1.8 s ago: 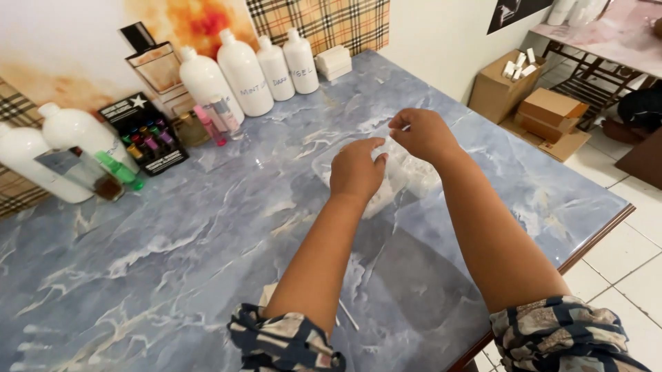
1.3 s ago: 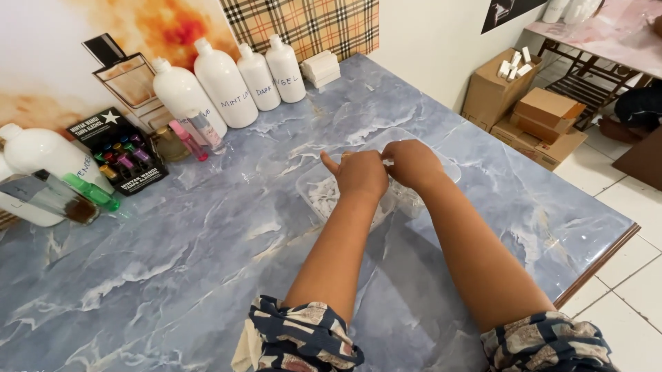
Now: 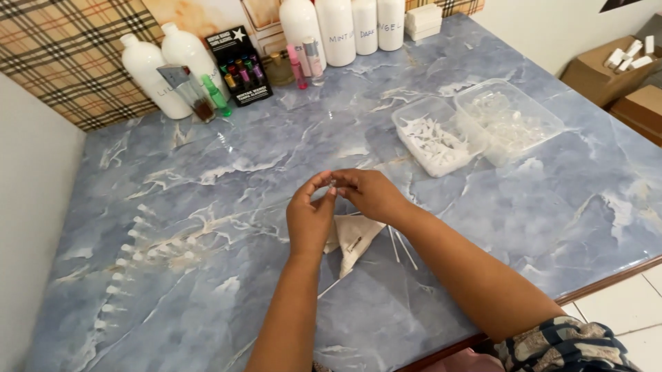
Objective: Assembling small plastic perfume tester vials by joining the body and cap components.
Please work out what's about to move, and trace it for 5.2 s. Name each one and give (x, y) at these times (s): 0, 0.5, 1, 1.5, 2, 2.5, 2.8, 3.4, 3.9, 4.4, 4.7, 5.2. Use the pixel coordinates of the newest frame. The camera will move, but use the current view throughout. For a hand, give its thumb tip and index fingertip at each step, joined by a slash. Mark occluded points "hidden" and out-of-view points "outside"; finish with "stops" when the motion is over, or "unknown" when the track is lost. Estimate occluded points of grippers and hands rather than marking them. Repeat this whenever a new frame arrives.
left hand: (332, 191)/(327, 172) (332, 202)/(327, 173) (332, 200)/(326, 177) (331, 201)/(328, 179) (331, 203)/(326, 179) (330, 205)/(325, 180) (332, 203)/(327, 180) stops

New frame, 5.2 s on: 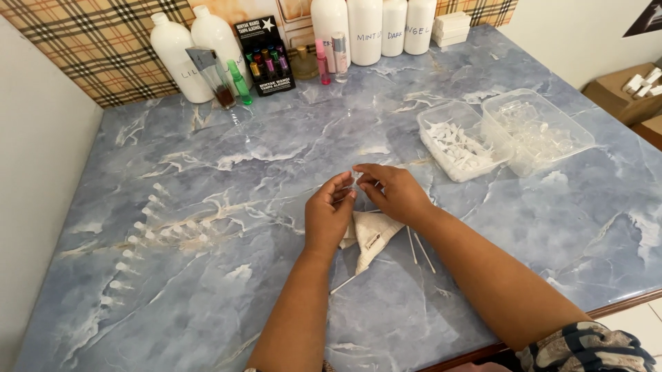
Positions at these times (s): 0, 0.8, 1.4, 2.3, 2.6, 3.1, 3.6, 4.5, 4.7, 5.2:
left hand: (354, 194)/(348, 172) (354, 194)/(348, 172) (354, 193)/(349, 170) (351, 187)/(351, 167) stops

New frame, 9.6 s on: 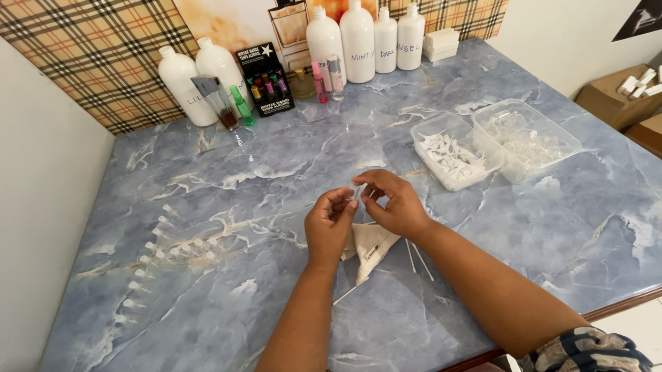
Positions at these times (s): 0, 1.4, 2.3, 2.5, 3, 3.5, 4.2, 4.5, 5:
left hand: (356, 202)/(348, 190) (353, 201)/(342, 183) (352, 202)/(335, 182) (355, 201)/(337, 181) (353, 202)/(348, 185) (356, 202)/(344, 182) (349, 199)/(334, 179) (349, 199)/(338, 181) (347, 198)/(332, 178)
right hand: (362, 197)/(355, 179) (356, 201)/(355, 182) (358, 200)/(359, 191) (359, 202)/(358, 192) (352, 207)/(354, 189) (362, 198)/(361, 186) (356, 201)/(358, 196) (352, 201)/(350, 201) (352, 202)/(352, 197)

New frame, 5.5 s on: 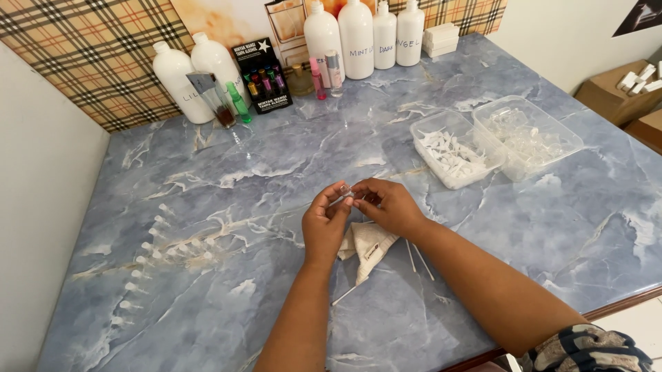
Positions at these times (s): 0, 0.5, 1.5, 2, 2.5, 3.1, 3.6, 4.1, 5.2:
small clear plastic vial piece: (346, 194) (342, 192) (336, 191) (330, 187) (344, 192) (346, 189) stops
cream wiping cloth: (369, 246) (369, 246) (361, 233) (365, 191) (358, 211) stops
left hand: (350, 200)/(341, 183) (348, 199)/(339, 182) (339, 195)/(333, 182) (334, 193)/(326, 180) (354, 200)/(346, 186) (347, 196)/(340, 183) (349, 197)/(344, 184) (346, 196)/(337, 180) (348, 200)/(345, 183)
right hand: (355, 203)/(353, 193) (368, 211)/(363, 203) (367, 218)/(363, 214) (379, 177)/(374, 171) (355, 191)/(355, 174) (356, 191)/(359, 184) (358, 185)/(357, 178) (354, 192)/(356, 182) (359, 187)/(361, 177)

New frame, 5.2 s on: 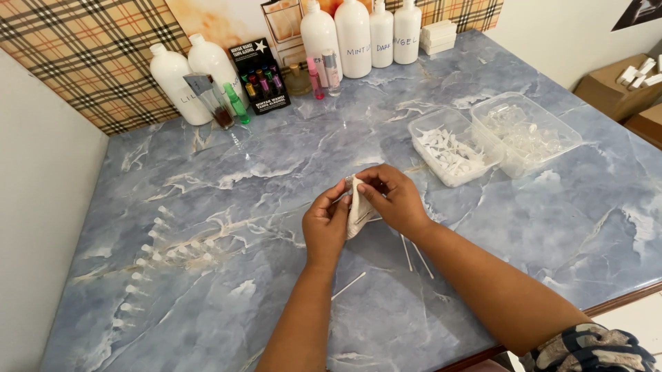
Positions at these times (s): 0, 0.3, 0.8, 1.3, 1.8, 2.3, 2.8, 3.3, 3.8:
cream wiping cloth: (359, 207) (355, 210) (357, 209) (355, 204) (357, 207) (360, 197) (351, 190) (356, 200) (356, 201)
right hand: (358, 186)/(359, 176) (352, 193)/(354, 183) (356, 188)/(356, 178) (348, 197)/(347, 183) (348, 201)/(345, 182) (353, 207)/(350, 183) (352, 205)/(345, 189) (353, 192)/(351, 176) (349, 206)/(345, 183)

